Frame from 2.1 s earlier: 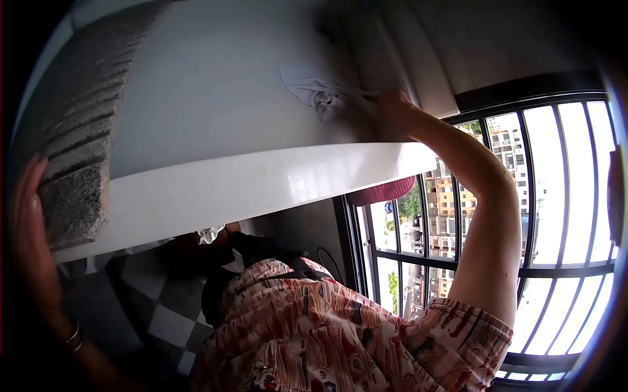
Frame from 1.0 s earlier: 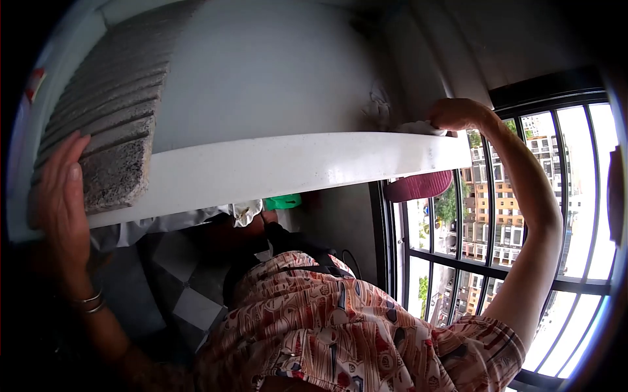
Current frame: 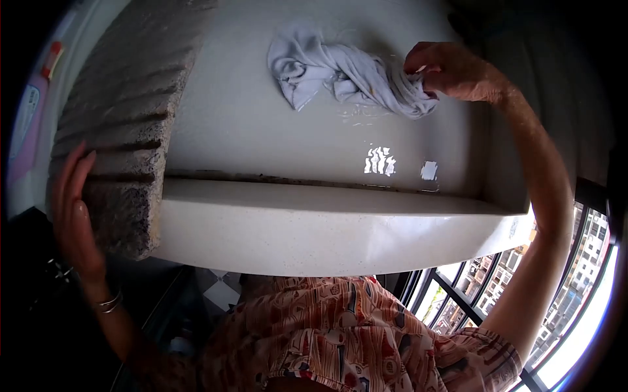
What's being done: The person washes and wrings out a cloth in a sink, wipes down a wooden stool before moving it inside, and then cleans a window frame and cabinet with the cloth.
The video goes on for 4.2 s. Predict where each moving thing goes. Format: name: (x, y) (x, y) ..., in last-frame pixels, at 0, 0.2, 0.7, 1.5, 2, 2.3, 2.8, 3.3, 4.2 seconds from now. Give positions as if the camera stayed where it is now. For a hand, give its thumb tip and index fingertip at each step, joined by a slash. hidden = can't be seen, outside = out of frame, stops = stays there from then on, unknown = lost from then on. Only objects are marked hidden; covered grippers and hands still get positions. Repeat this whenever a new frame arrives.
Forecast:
white cloth: (348, 73) (317, 75) (328, 67) (199, 228) (360, 177) (424, 185) (258, 190) (177, 227) (229, 167)
left hand: (76, 201)/(86, 155) (82, 197)/(89, 156) (78, 200)/(88, 164) (87, 190)/(89, 157) (80, 190)/(84, 158) (85, 183)/(87, 152) (87, 184)/(90, 151) (98, 238)/(81, 220) (140, 210)/(151, 175)
right hand: (432, 81)/(411, 72) (363, 117)/(357, 64) (349, 15)/(359, 31) (217, 259)/(202, 248) (380, 217)/(358, 211) (414, 199)/(405, 192) (275, 229)/(256, 221) (151, 249)/(165, 215) (210, 232)/(177, 224)

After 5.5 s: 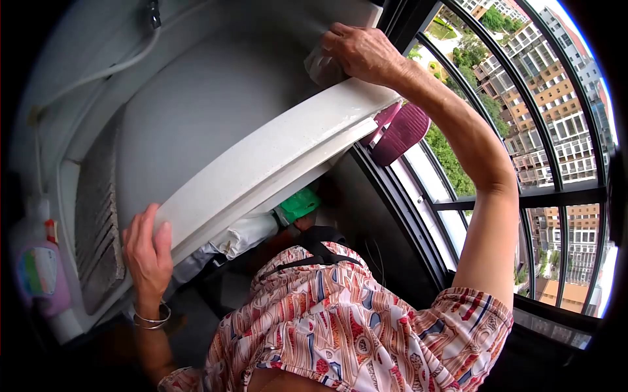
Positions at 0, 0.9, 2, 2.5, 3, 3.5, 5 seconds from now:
white cloth: (323, 66) (171, 117) (163, 102) (181, 116) (126, 134) (172, 102) (187, 66)
chrome faucet handle: (153, 8) (134, 7) (142, 6) stops
left hand: (163, 225)/(155, 206) (155, 103)/(158, 105) (122, 89)/(132, 94) (149, 115)/(155, 116) (113, 110)/(130, 99) (144, 106)/(158, 112) (138, 69)/(150, 79)
right hand: (331, 51)/(324, 42) (149, 9)/(153, 4) (176, 57)/(180, 66) (186, 79)/(186, 71) (102, 108)/(112, 109) (147, 82)/(154, 79) (157, 27)/(158, 33)

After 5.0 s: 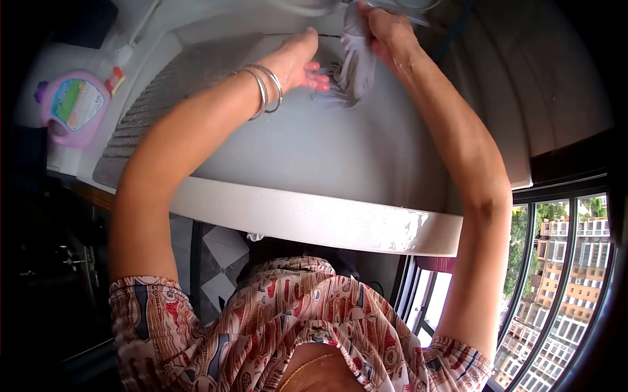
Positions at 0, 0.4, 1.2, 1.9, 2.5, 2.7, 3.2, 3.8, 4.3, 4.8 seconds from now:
white cloth: (355, 61) (308, 47) (316, 79) (335, 59) (325, 58) (331, 52) (336, 61) (317, 25) (331, 20) (314, 44)
left hand: (317, 26)/(317, 42) (312, 38)/(326, 49) (282, 32)/(284, 32) outside outside outside (303, 53)/(328, 84) (286, 24)/(313, 13) (265, 31)/(301, 47) (321, 36)/(329, 40)
right hand: (358, 4)/(353, 9) outside (332, 92)/(326, 67) (338, 49)/(338, 43) (325, 41)/(325, 31) (335, 33)/(338, 25) (351, 8)/outside (345, 2)/(306, 23) outside (303, 14)/(297, 4)

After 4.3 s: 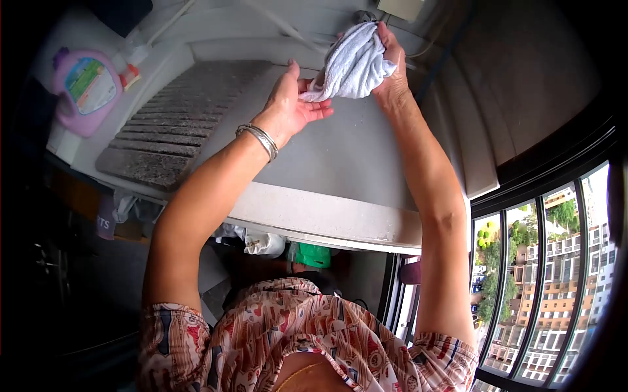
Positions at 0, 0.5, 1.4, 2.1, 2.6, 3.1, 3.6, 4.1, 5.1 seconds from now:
white cloth: (353, 63) (335, 80) (359, 69) (354, 73) (333, 54) (334, 69) (354, 67) (337, 44) (348, 99)
left hand: (298, 62)/(322, 82) (349, 75)/(349, 79) (379, 71)/(375, 83) (317, 76)/(292, 76) (294, 39)/(307, 35) (315, 46)/(324, 40) (341, 70)/(364, 79) (302, 2)/outside (373, 159)/(368, 155)
right hand: (379, 24)/(353, 28) (327, 52)/(323, 42) (335, 12)/(330, 26) (340, 18)/(346, 6) (353, 19)/(344, 10) (355, 36)/(355, 29) outside outside (316, 83)/(301, 87)

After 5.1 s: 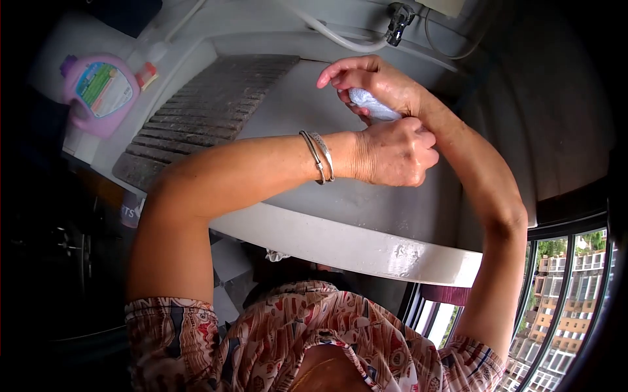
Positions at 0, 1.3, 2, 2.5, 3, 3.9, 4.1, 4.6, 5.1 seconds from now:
white cloth: (374, 106) (191, 159) (134, 155) (181, 161) (390, 191) (476, 222) (463, 225) (440, 230) (353, 213)
left hand: (400, 172)/(394, 169) (154, 193)/(146, 162) (139, 160)/(129, 150) (199, 182)/(182, 168) (380, 216)/(391, 197) (449, 228)/(470, 225) (431, 233)/(449, 231) (415, 237)/(427, 231) (316, 216)/(335, 207)
right hand: (338, 88)/(322, 92) (247, 99)/(229, 77) (139, 151)/(135, 151) (204, 191)/(204, 183) (414, 201)/(407, 196) (475, 237)/(490, 224) (440, 243)/(454, 228) (434, 240)/(444, 235) (358, 232)/(367, 220)

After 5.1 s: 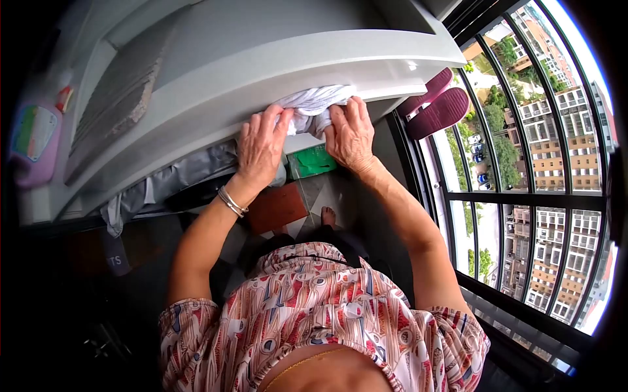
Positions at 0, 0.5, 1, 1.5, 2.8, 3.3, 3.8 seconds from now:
white cloth: (312, 107) (176, 155) (348, 97) (450, 99) (108, 207) (183, 150) (356, 94)
left hand: (273, 134)/(288, 111) (182, 171)/(175, 160) (344, 117)/(346, 101) (432, 95)/(439, 82) (123, 214)/(116, 207) (217, 172)/(213, 156) (365, 124)/(370, 120)
right hand: (330, 126)/(332, 107) (204, 167)/(192, 155) (371, 121)/(362, 107) (452, 101)/(459, 92) (116, 208)/(111, 200) (207, 169)/(194, 158) (367, 117)/(354, 99)

